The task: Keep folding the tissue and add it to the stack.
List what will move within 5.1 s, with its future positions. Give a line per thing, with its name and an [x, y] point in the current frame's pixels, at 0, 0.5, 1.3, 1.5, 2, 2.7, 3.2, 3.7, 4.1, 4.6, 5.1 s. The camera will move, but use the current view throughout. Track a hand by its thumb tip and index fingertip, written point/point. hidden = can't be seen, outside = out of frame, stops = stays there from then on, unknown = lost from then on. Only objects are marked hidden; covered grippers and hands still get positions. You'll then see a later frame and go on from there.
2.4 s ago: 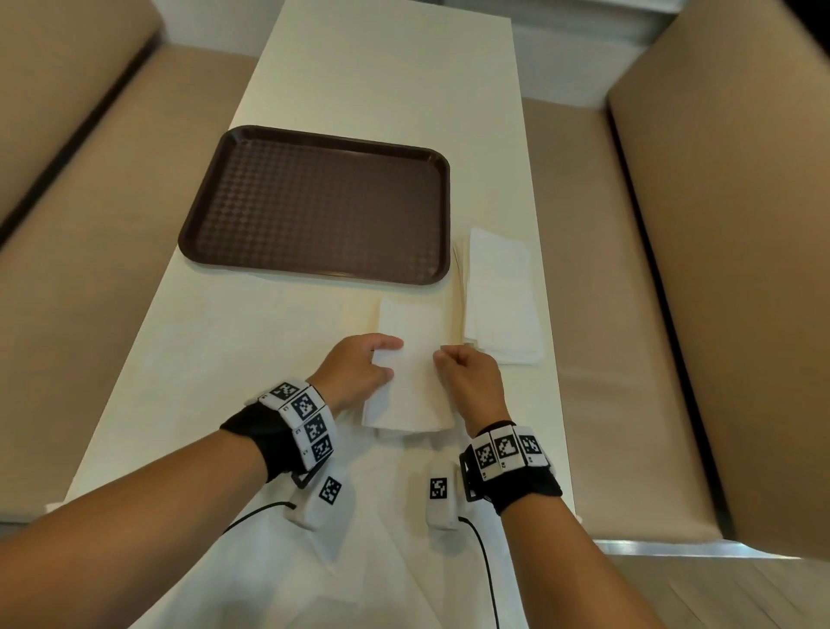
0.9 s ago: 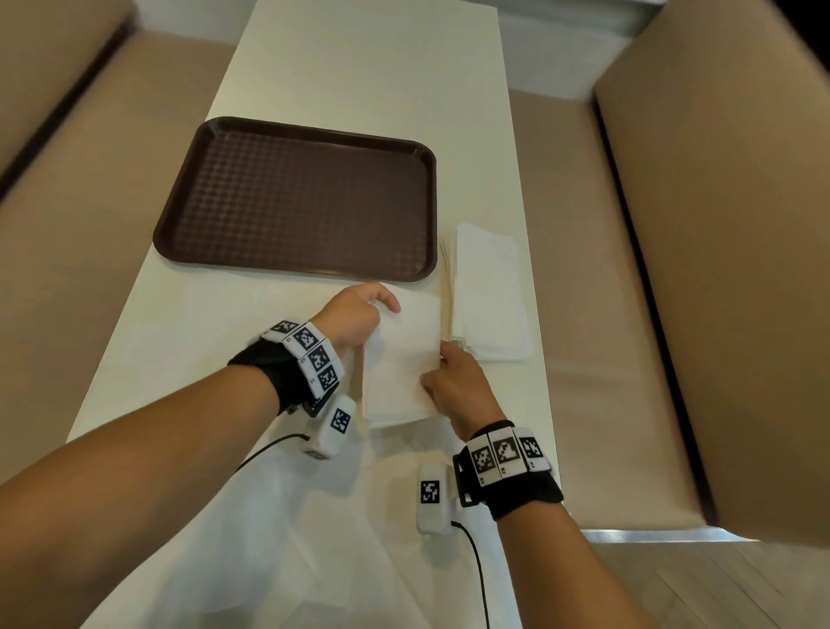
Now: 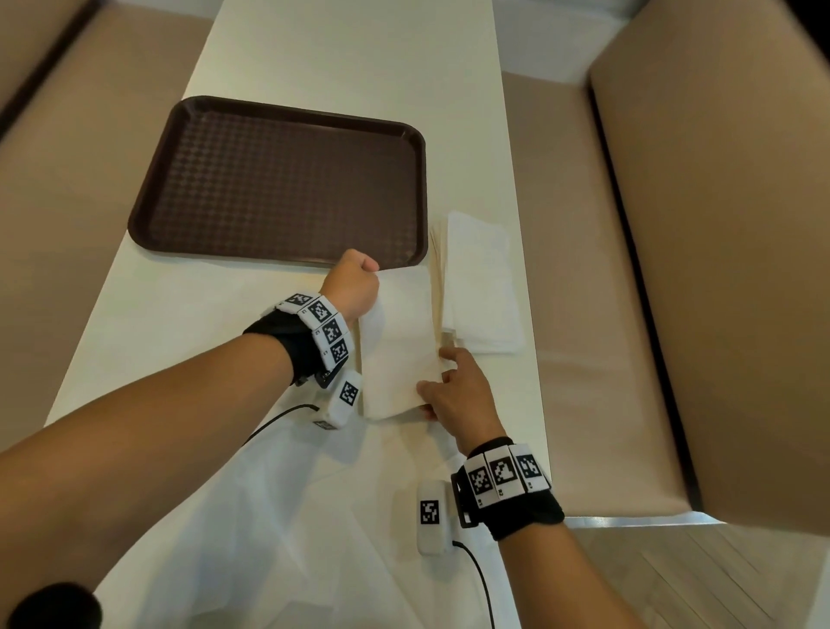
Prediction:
white paper tissue: [398, 342] [394, 336] [346, 400] [346, 400] [346, 400] [346, 400] [346, 400] [346, 400] [346, 400] [346, 400] hidden
white paper tissue: hidden [385, 475] [394, 482] [395, 486] [372, 433] [334, 369] [319, 375] [307, 390] [312, 440] [380, 468] [382, 362]
left hand: [364, 278]/[378, 267] [378, 359]/[382, 328] [366, 461]/[380, 425] [366, 466]/[377, 408] [346, 392]/[340, 399] [290, 355]/[291, 316] [219, 415]/[251, 343] [204, 416]/[220, 357] [167, 429]/[156, 400] [323, 464]/[349, 470] [363, 344]/[375, 303]
right hand: [425, 386]/[438, 354] [430, 373]/[428, 367] [437, 438]/[435, 437] [437, 426]/[438, 426] [413, 400]/[420, 371] [392, 376]/[387, 367] [411, 379]/[411, 379] [394, 379]/[381, 368] [410, 402]/[390, 424] [388, 403]/[362, 414] [396, 411]/[400, 418]

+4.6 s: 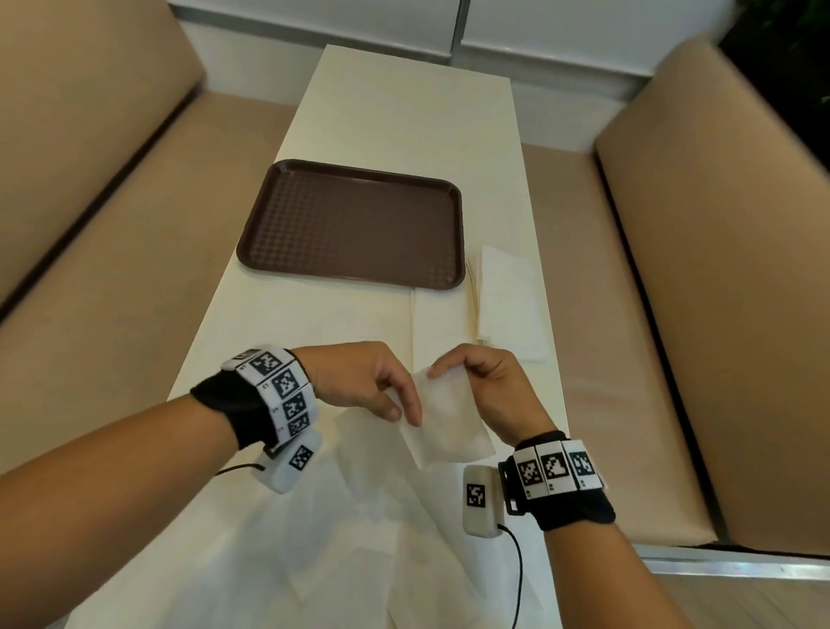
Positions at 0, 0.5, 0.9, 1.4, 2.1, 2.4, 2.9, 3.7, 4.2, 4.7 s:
white paper tissue: [445, 418] [439, 351] [441, 348] [446, 342] stops
left hand: [400, 415]/[421, 418] [421, 339]/[432, 307] [407, 295]/[413, 280] [416, 305]/[423, 306] [394, 319]/[397, 313] [388, 314]/[394, 316] [404, 297]/[404, 288] [434, 320]/[433, 297] [351, 355]/[347, 328] [361, 322]/[355, 320]
right hand: [448, 373]/[434, 372] [447, 393]/[451, 398] [470, 394]/[451, 370] [473, 372]/[461, 368] [482, 363]/[485, 362] [492, 363]/[489, 359] [477, 376]/[477, 368] [462, 379]/[460, 370] [409, 413]/[410, 406] [411, 415]/[415, 407]

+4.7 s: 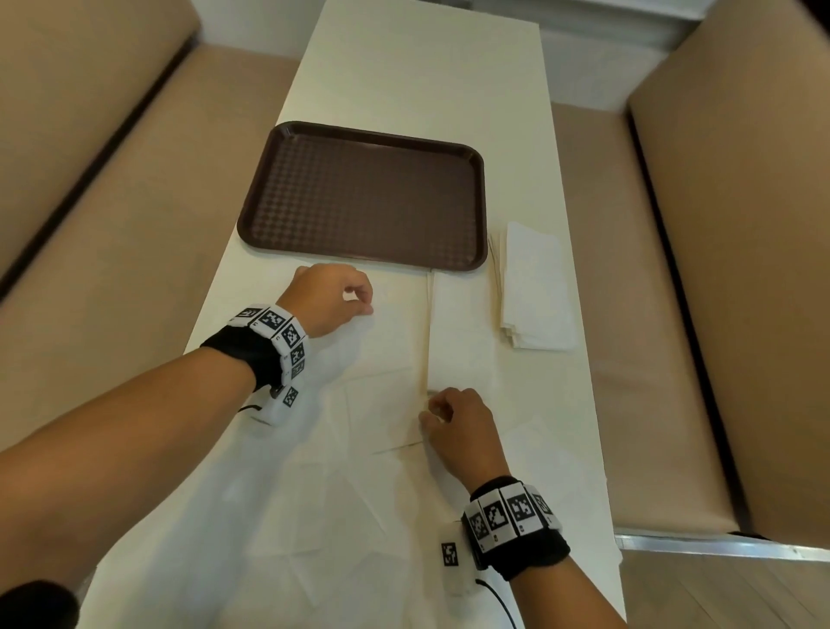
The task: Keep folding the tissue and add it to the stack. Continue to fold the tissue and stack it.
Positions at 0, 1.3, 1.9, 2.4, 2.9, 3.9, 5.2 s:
white paper tissue: [383, 353] [381, 324] [412, 325] [431, 354] [448, 327] [462, 330] [458, 326]
left hand: [372, 309]/[365, 308] [353, 281]/[350, 277] [402, 303]/[408, 295] [428, 279]/[437, 298] [440, 277]/[437, 258] [367, 263]/[375, 258] [207, 497]/[206, 463]
right hand: [426, 411]/[430, 402] [414, 390]/[439, 385] [417, 340]/[408, 339] [460, 361]/[440, 335] [477, 371]/[484, 364] [457, 372]/[462, 343] [293, 485]/[301, 444]

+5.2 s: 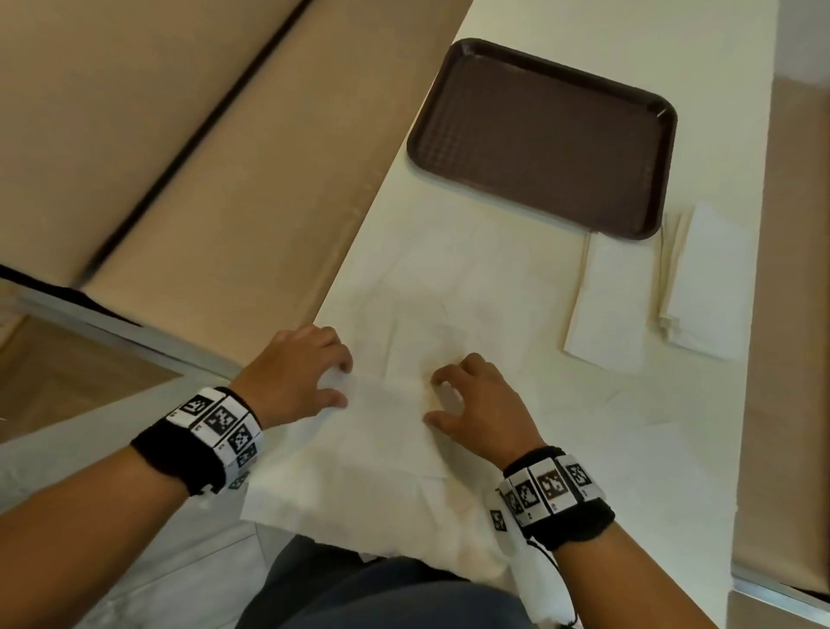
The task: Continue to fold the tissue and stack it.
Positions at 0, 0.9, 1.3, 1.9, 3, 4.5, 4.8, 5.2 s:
white paper tissue: [383, 421] [391, 394] [425, 370] [447, 352] [514, 394] [602, 307] [613, 302] [613, 302]
left hand: [351, 402]/[350, 371] [371, 305]/[368, 308] [402, 323]/[397, 310] [426, 288]/[413, 263] [507, 420]/[532, 358] [616, 274]/[609, 250] [549, 258]/[545, 243] [358, 419]/[376, 355]
right hand: [425, 414]/[434, 379] [461, 413]/[442, 366] [477, 390]/[469, 366] [513, 387]/[536, 332] [547, 400]/[549, 404] [617, 348]/[612, 376] [608, 364]/[611, 390] [475, 386]/[482, 410]

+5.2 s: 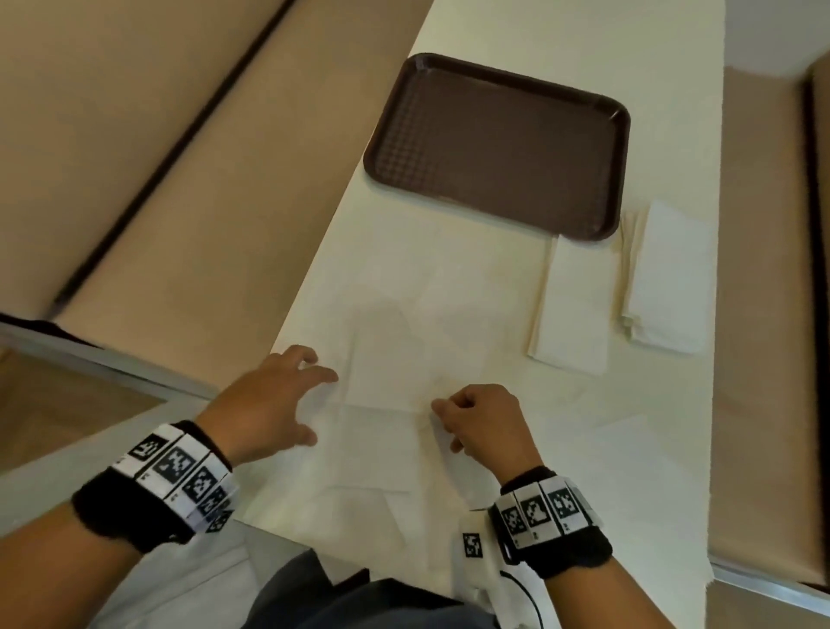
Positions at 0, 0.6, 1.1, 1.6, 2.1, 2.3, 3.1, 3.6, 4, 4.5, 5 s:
white paper tissue: [379, 409] [369, 410] [369, 413] [408, 395] [518, 333] [543, 339] [571, 310] [566, 308] [577, 300] stops
left hand: [320, 438]/[338, 373] [322, 443]/[335, 377] [324, 443]/[335, 376] [364, 431]/[386, 373] [490, 310]/[501, 324] [545, 294]/[548, 295] [584, 243]/[586, 225] [568, 288]/[567, 264] [498, 272]/[496, 249] [337, 466]/[350, 396] [337, 457]/[355, 395]
right hand: [436, 397]/[445, 421] [406, 398]/[418, 425] [400, 403]/[423, 416] [422, 368]/[430, 388] [509, 375]/[506, 360] [537, 380]/[533, 373] [591, 354]/[592, 371] [583, 351]/[597, 365] [592, 353]/[604, 370] [428, 418]/[443, 419] [403, 413]/[420, 403]

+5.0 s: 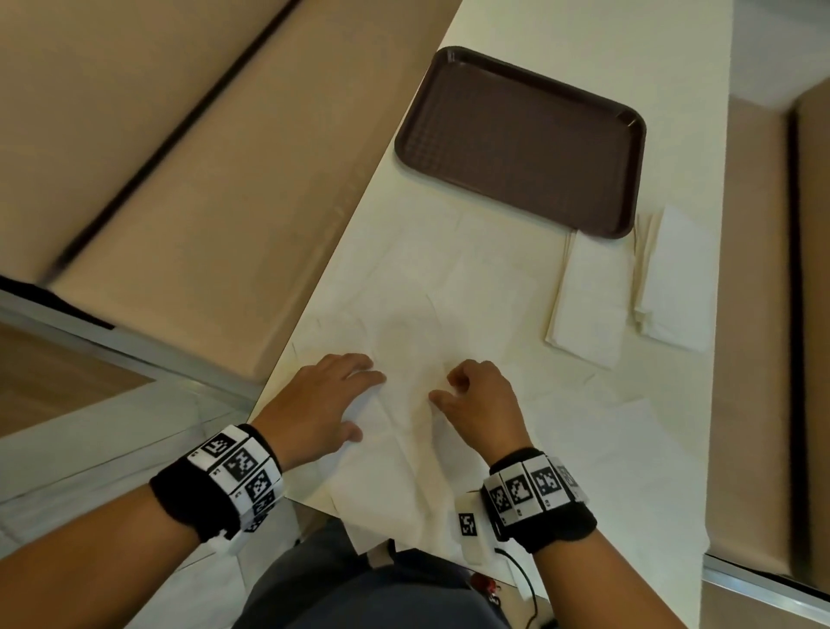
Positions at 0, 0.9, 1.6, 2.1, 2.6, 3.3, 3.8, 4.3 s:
white paper tissue: [399, 402] [470, 393] [566, 336] [596, 296] stops
white paper tissue: hidden hidden hidden hidden hidden [405, 363] [399, 360] [504, 314]
left hand: [365, 428]/[384, 369] [457, 404]/[458, 363] [577, 289]/[575, 288] [591, 248]/[591, 233] [598, 269]/[591, 262] [351, 399]/[354, 335] [377, 406]/[374, 329] [501, 289]/[505, 296]
right hand: [432, 388]/[447, 380] [499, 334]/[492, 372] [562, 372]/[556, 366] [604, 349]/[610, 361] [600, 349]/[608, 370] [463, 369]/[473, 367] [441, 349]/[450, 363] [535, 323]/[533, 314]

